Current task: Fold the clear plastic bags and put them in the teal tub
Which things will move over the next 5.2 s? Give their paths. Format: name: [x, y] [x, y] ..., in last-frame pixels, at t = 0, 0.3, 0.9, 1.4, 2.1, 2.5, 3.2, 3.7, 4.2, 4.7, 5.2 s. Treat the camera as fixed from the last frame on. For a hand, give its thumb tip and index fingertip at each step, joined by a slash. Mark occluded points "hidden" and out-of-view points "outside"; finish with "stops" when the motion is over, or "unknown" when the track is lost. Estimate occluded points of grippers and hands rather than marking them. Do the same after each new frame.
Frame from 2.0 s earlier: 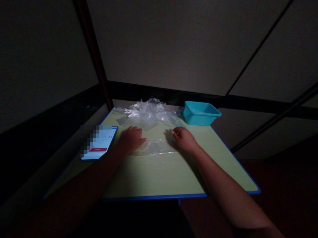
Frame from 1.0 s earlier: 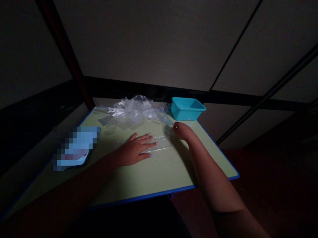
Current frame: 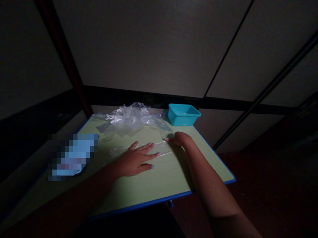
left hand: [152, 167]/[159, 154] [152, 164]/[158, 150] [154, 164]/[160, 151] [154, 168]/[162, 155] [154, 169]/[162, 156] [154, 168]/[162, 155] [148, 167]/[155, 159] [148, 161]/[154, 151] [144, 155]/[139, 154] [145, 161]/[138, 153] [146, 161]/[138, 154]
right hand: [165, 140]/[174, 139] [168, 143]/[175, 138] [169, 144]/[174, 140] [170, 144]/[174, 139] [160, 135]/[161, 141] [156, 145]/[163, 154] [159, 143]/[166, 153] [154, 142]/[157, 150] [153, 146]/[158, 156] [158, 150]/[159, 156] [158, 156]/[155, 160]

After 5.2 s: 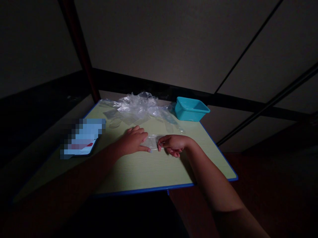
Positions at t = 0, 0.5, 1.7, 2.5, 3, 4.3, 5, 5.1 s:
clear plastic bag: [150, 143] [151, 143] [141, 142] [140, 143] [144, 143] [150, 142] stops
left hand: [150, 151]/[143, 143] [149, 151]/[142, 143] [135, 126]/[131, 129] [134, 132]/[133, 131] [136, 128]/[134, 124] [150, 148]/[151, 148] stops
right hand: [163, 147]/[159, 151] [174, 144]/[174, 150] [144, 150]/[139, 134] [145, 152]/[142, 132] [162, 129]/[158, 121] [165, 139]/[171, 140] [168, 141]/[169, 137] [167, 142]/[169, 139]

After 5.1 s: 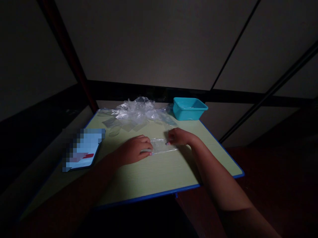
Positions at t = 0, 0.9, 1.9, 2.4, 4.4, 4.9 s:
clear plastic bag: [153, 147] [153, 146] [157, 145] [158, 143] [150, 146] [153, 146]
left hand: [151, 153]/[152, 151] [151, 154]/[153, 151] [154, 157]/[157, 152] [155, 158]/[160, 152] [142, 126]/[149, 132] [154, 140]/[154, 139]
right hand: [169, 144]/[170, 141] [171, 140]/[176, 142] [170, 129]/[173, 131] [166, 124]/[169, 121] [156, 145]/[153, 134] [160, 136]/[161, 140]

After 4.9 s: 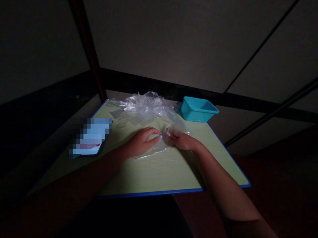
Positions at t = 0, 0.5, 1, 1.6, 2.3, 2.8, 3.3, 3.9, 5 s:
clear plastic bag: [159, 143] [163, 141] [159, 139] [165, 139] [154, 144] [149, 145] [150, 148] [147, 149] [146, 151]
left hand: [162, 137]/[161, 137] [163, 157]/[169, 148] [164, 158]/[167, 151] [163, 157]/[167, 150] [159, 128]/[159, 139] [150, 124]/[153, 131] [150, 141]/[152, 132] [144, 147]/[147, 136] [154, 138]/[153, 125]
right hand: [167, 134]/[166, 138] [165, 134]/[162, 139] [157, 135]/[153, 131] [167, 132]/[166, 139] [158, 140]/[158, 126] [155, 150]/[152, 129] [160, 159]/[159, 128] [155, 167]/[153, 138] [153, 164]/[152, 141]

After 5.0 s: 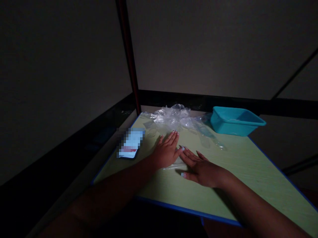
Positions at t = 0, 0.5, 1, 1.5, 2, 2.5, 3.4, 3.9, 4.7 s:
clear plastic bag: [174, 161] [179, 156] [178, 157] [178, 159] [180, 157] [180, 157] [180, 157] [179, 156] [182, 156]
left hand: [181, 149]/[179, 136] [185, 164]/[181, 142] [185, 167]/[180, 142] [185, 150]/[185, 141] [178, 134]/[173, 142] [177, 132]/[166, 144] [173, 128]/[171, 149] [182, 136]/[183, 155] [178, 131]/[181, 149]
right hand: [180, 176]/[179, 152] [183, 158]/[181, 143] [183, 161]/[181, 145] [185, 157]/[185, 143] [203, 131]/[197, 130] [206, 137]/[214, 146] [192, 141]/[191, 145] [189, 145]/[184, 149] [193, 141]/[192, 145]

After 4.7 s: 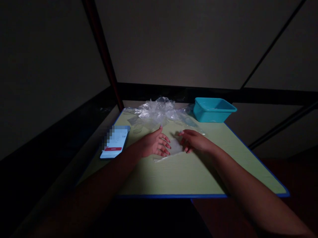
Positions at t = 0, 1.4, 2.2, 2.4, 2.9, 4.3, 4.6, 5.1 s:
clear plastic bag: [170, 148] [171, 149] [170, 149] [170, 147] [175, 143] [176, 142] [174, 141] [171, 147]
left hand: [164, 124]/[168, 141] [164, 127]/[174, 143] [166, 127]/[174, 143] [166, 126]/[167, 135] [174, 157]/[176, 152] [176, 162]/[179, 153] [177, 161]/[179, 153] [162, 122]/[162, 135]
right hand: [179, 132]/[178, 136] [178, 142]/[179, 140] [179, 146]/[182, 148] [181, 142]/[184, 146] [183, 137]/[186, 140] [177, 137]/[183, 139] [175, 138]/[179, 141] [172, 149]/[168, 133]

